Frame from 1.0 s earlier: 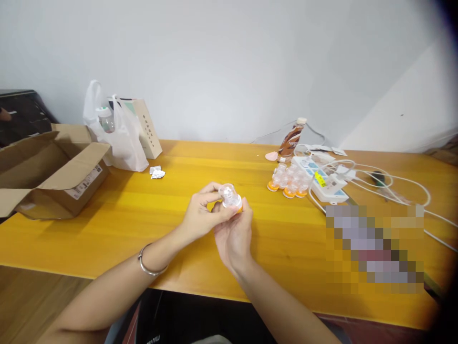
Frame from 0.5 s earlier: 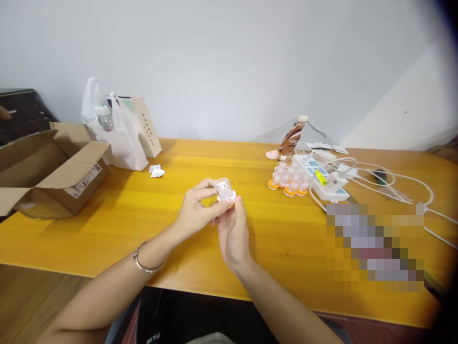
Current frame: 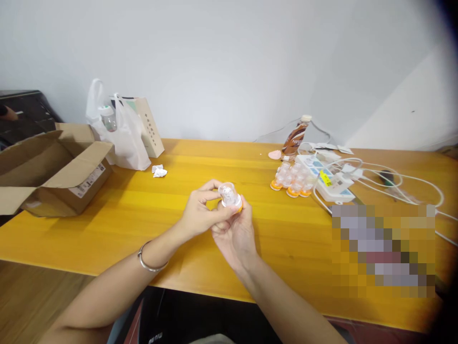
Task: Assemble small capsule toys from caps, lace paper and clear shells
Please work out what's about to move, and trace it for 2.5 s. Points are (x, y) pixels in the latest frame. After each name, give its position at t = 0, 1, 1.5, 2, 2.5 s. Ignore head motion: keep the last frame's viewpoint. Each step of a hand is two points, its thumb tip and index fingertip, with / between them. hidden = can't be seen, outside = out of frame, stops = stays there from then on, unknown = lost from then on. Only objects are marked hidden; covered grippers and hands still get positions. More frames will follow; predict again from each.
clear capsule with orange cap and lace paper: (230, 197) (222, 188) (223, 188) (227, 187) (217, 206)
left hand: (236, 209)/(233, 208) (230, 199)/(232, 202) (228, 197)/(230, 194) (233, 196)/(234, 196) (221, 216)/(227, 205)
right hand: (238, 194)/(230, 206) (234, 197)/(227, 198) (234, 197)/(234, 198) (237, 197)/(236, 198) (225, 198)/(221, 206)

